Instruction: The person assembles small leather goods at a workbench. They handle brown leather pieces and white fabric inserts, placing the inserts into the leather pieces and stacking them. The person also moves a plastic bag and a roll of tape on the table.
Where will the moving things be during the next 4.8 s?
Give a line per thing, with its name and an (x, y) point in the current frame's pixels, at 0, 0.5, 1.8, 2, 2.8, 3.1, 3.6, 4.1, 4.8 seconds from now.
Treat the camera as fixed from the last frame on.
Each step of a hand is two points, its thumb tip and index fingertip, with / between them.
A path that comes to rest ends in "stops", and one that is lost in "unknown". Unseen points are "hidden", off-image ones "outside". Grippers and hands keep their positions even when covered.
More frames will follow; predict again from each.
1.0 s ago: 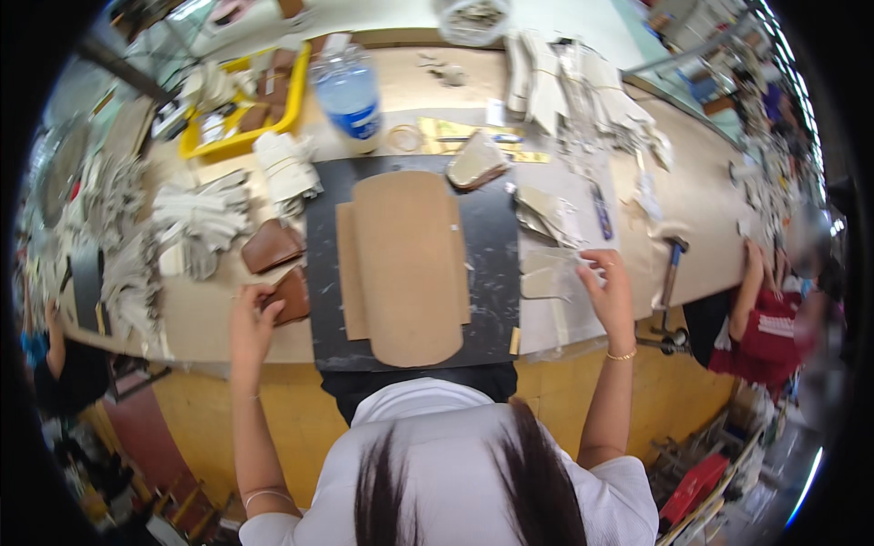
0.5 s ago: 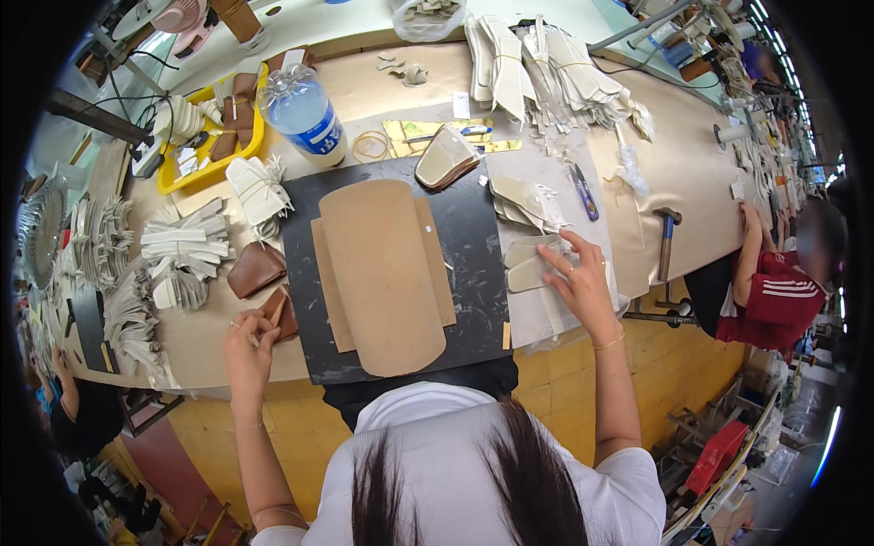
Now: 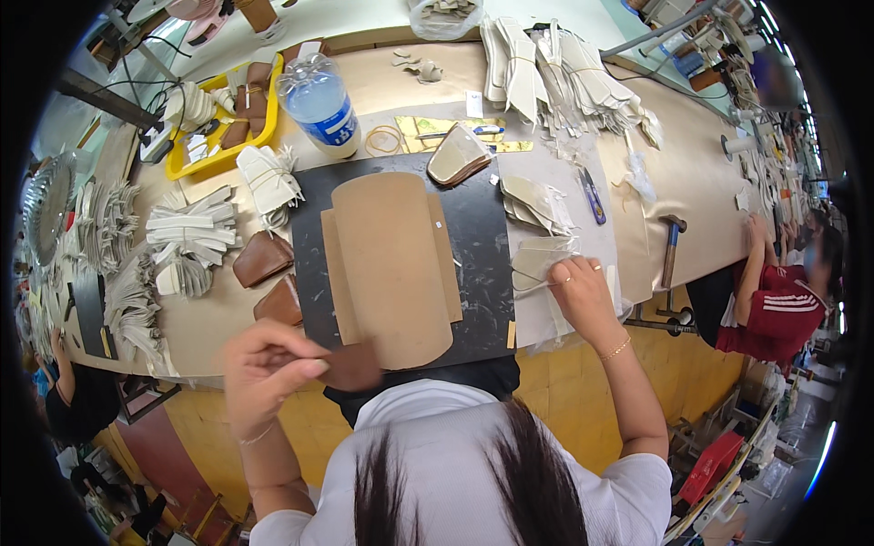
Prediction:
brown leather piece: (350, 366) (388, 311) (398, 286) (400, 282) (402, 268) (415, 260) (395, 277) (414, 276) (458, 170)
white fabric insert: (544, 257) (506, 296) (411, 314) (409, 309) (409, 294) (422, 271) (401, 302) (431, 292) (454, 152)
left hand: (317, 367)/(303, 350) (326, 267)/(367, 302) (373, 311)/(374, 313) (369, 306)/(374, 313) (373, 294)/(374, 303) (369, 292)/(371, 302) (376, 296)/(365, 310) (384, 311)/(381, 308) (276, 317)/(262, 302)
right hand: (555, 287)/(554, 276) (521, 289)/(516, 274) (413, 299)/(412, 280) (433, 292)/(424, 256) (433, 296)/(438, 224) (386, 384)/(354, 299) (412, 386)/(416, 266) (453, 275)/(450, 273) (495, 157)/(510, 133)

